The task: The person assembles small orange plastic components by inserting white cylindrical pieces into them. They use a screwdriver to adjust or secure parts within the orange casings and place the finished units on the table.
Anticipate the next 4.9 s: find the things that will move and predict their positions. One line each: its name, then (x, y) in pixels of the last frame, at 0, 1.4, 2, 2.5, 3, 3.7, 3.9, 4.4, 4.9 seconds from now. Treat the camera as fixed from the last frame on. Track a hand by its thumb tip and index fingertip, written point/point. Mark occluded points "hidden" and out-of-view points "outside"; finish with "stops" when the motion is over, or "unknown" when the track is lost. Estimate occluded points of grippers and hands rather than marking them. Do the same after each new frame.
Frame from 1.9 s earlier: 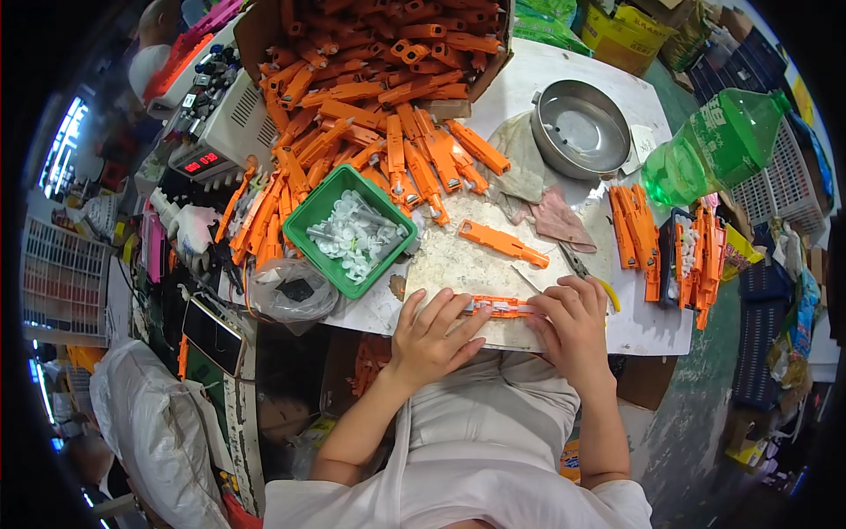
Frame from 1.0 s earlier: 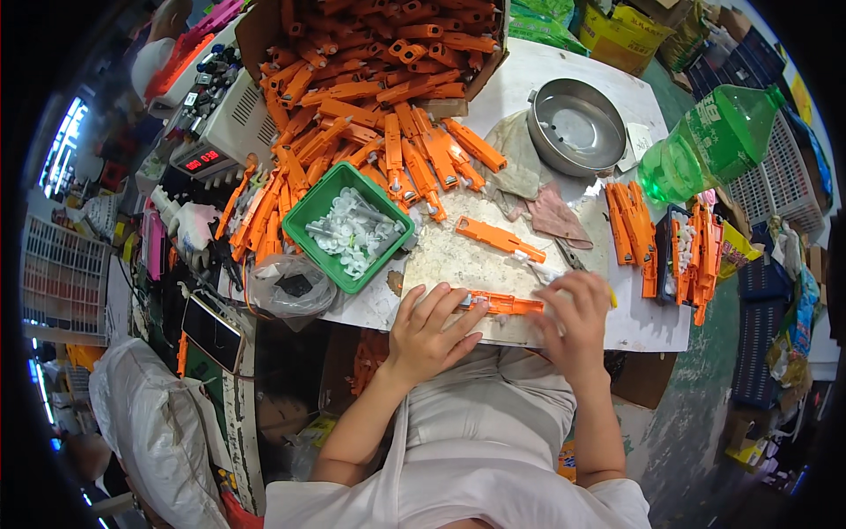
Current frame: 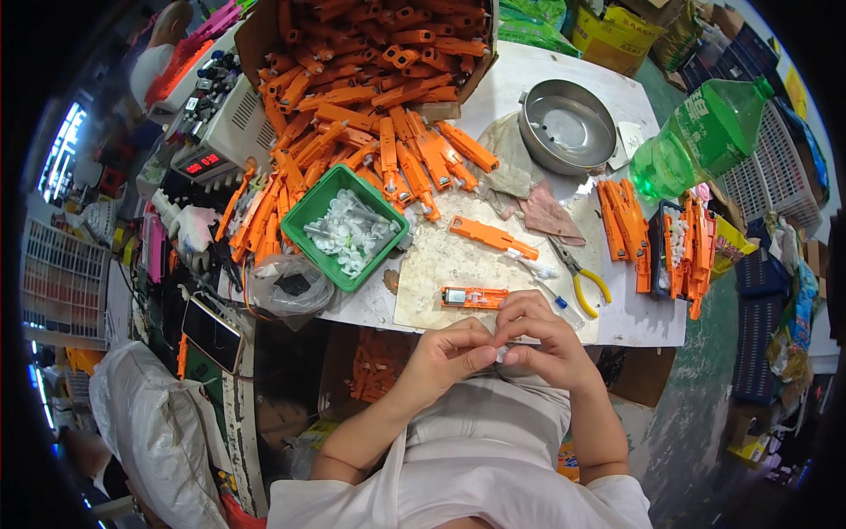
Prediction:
small silver motor: (455, 296) (455, 296) (455, 296) (455, 296) (458, 295) (460, 296) (455, 302) (461, 322) (465, 332)
small white plastic gear: (502, 353) (499, 294) hidden hidden hidden hidden hidden hidden hidden
left hand: (493, 352)/(500, 349) (478, 337)/(467, 307) (488, 343)/(487, 312) (487, 344)/(489, 312) (450, 309)/(453, 285) (453, 306)/(454, 286) (451, 312)/(448, 290) (457, 333)/(454, 307) (464, 343)/(454, 315)
right hand: (500, 368)/(496, 345) (508, 303)/(514, 294) (503, 303)/(503, 285) (504, 312)/(500, 292) (512, 336)/(516, 319) (474, 314)/(480, 290) (475, 315)/(481, 289) (469, 336)/(474, 324) (468, 338)/(477, 326)

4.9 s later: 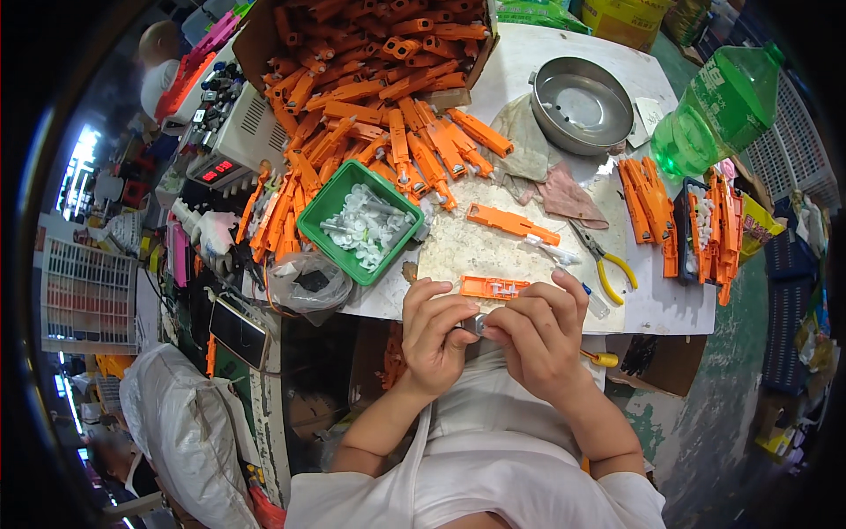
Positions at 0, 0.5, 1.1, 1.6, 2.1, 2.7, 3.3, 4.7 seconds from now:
small silver motor: (478, 324) (490, 351) (493, 362) (496, 371) (493, 383) (490, 346) (495, 361) (505, 353)
left hand: (482, 335)/(473, 306) (483, 365)/(489, 349) (487, 339)/(498, 322) (492, 371)/(496, 373) (491, 379)/(501, 384) (488, 361)/(491, 334) (492, 373)/(498, 353) (502, 368)/(505, 338)
right hand: (487, 329)/(495, 317) (514, 351)/(506, 343) (507, 327)/(513, 331) (505, 363)/(508, 360) (506, 373)/(508, 369) (504, 351)/(509, 341) (511, 367)/(516, 362) (515, 352)/(523, 347)

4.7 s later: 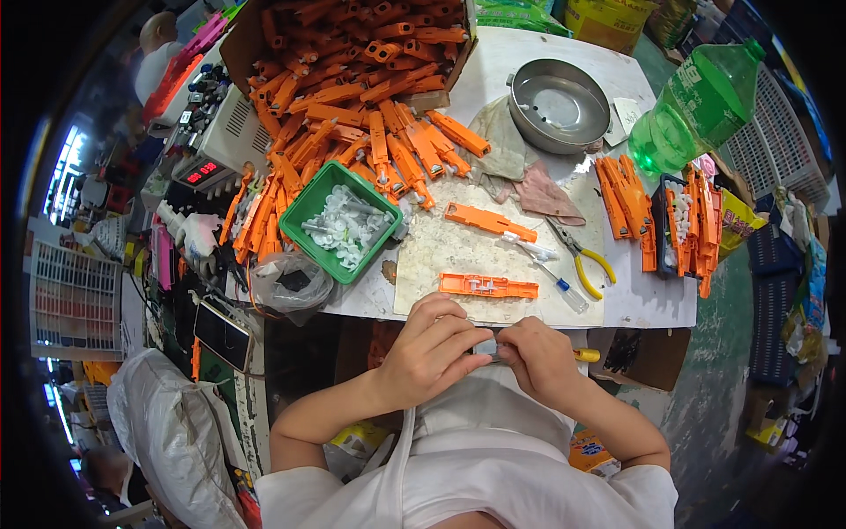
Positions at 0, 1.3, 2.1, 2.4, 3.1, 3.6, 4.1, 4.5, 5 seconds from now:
small silver motor: (485, 348) (495, 359) (507, 355) (505, 351) (500, 380) (507, 366) (495, 363) (513, 368) (497, 380)
left hand: (482, 364)/(485, 333) (488, 373)/(494, 346) (497, 374)/(502, 343) (492, 372)/(494, 343) (493, 385)/(489, 385) (490, 374)/(494, 358) (492, 386)/(489, 358) (491, 376)/(496, 361) (503, 399)/(489, 376)
right hand: (495, 348)/(503, 342) (504, 354)/(505, 369) (517, 349)/(518, 359) (520, 335)/(528, 364) (509, 373)/(511, 369) (510, 361)/(518, 363) (504, 371)/(514, 358) (513, 360)/(519, 368) (509, 377)/(515, 372)

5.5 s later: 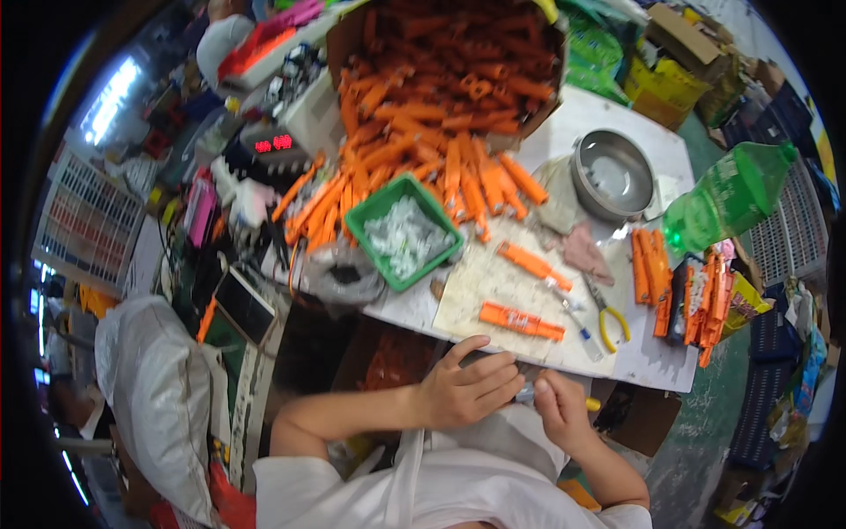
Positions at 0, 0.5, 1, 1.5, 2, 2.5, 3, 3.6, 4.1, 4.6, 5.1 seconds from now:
small silver motor: (525, 391) (512, 370) (518, 373) (477, 330) (270, 71) hidden hidden hidden hidden hidden hidden
small silver motor: hidden hidden hidden hidden hidden hidden hidden hidden hidden (483, 263) (489, 299)
left hand: (515, 405)/(514, 373) (510, 372)/(512, 359) (515, 389)/(505, 366) (474, 335)/(466, 317) (270, 73)/(266, 69) (292, 66)/(281, 67) (298, 68)/(294, 68) (300, 142)/(294, 127) (446, 284)/(453, 265) (469, 281)/(475, 252) (488, 319)/(483, 286)
right hand: (526, 395)/(534, 396) (519, 363)/(514, 373) (527, 370)/(523, 364) (520, 344)/(517, 350) (560, 343)/(554, 346) (555, 348)/(551, 351) (557, 351)/(552, 360) (575, 366)/(566, 381) (510, 374)/(512, 377) (521, 379)/(521, 381) (491, 315)/(504, 277)

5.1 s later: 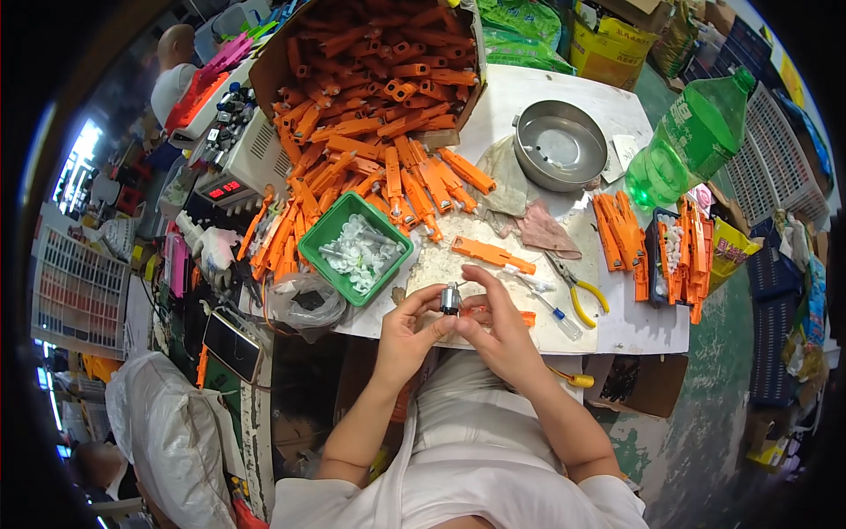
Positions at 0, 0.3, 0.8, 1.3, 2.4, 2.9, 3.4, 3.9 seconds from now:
open orange casing half: (524, 319) (524, 319) (524, 319) (524, 319) (524, 319) (524, 319) (524, 319) (489, 315)
small silver motor: (451, 300) (430, 281) (395, 227) (405, 227) (348, 279) (372, 291) (434, 305) (457, 311)
left hand: (454, 320)/(444, 287) (430, 297)/(431, 269) (390, 232)/(399, 214) (397, 229)/(405, 208) (352, 288)/(345, 259) (375, 308)/(370, 279) (432, 315)/(435, 294) (452, 322)/(459, 301)
right hand: (453, 317)/(463, 275) (439, 279)/(434, 270) (424, 246)/(426, 248) (416, 245)/(415, 235) (426, 243)/(424, 238) (422, 238)/(420, 228) (475, 281)/(479, 273) (500, 335)/(510, 307)

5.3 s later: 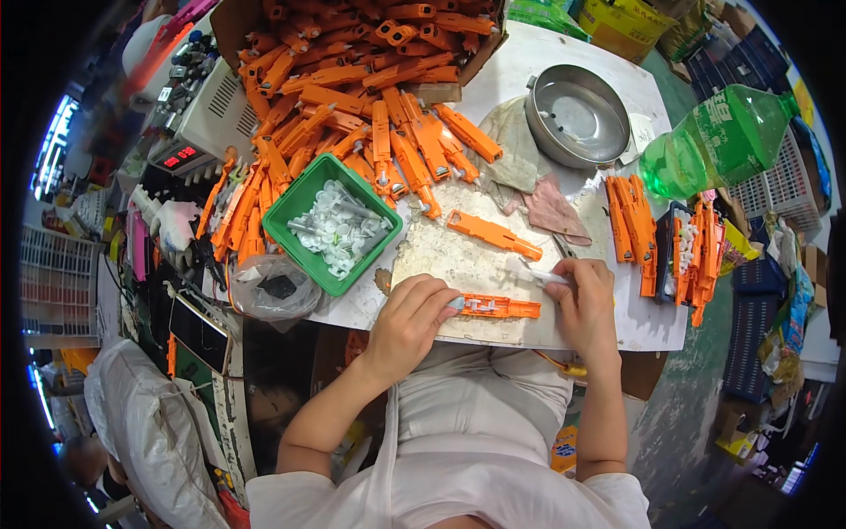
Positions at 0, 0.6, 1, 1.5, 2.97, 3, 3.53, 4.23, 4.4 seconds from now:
open orange casing half: (496, 307) (501, 306) (499, 306) (494, 306) (494, 306) (494, 306) (498, 305) (475, 313) (475, 313)
orange casing cover: (494, 234) (494, 234) (494, 234) (494, 234) (494, 234) (494, 234) (488, 232) (478, 305) (479, 306)
white plastic shaft piece: (539, 275) (526, 310) (515, 307) (508, 305) (509, 307) (509, 307) (512, 305) hidden hidden
left hand: (451, 312)/(453, 292) (480, 344)/(489, 310) stops
right hand: (552, 287)/(560, 273) (550, 314)/(555, 305) (537, 315)/(544, 301) (528, 330)/(536, 305) (524, 329)/(532, 305) (524, 329)/(533, 305) (500, 245)/(500, 219) (501, 323)/(497, 294) (502, 324)/(497, 295)

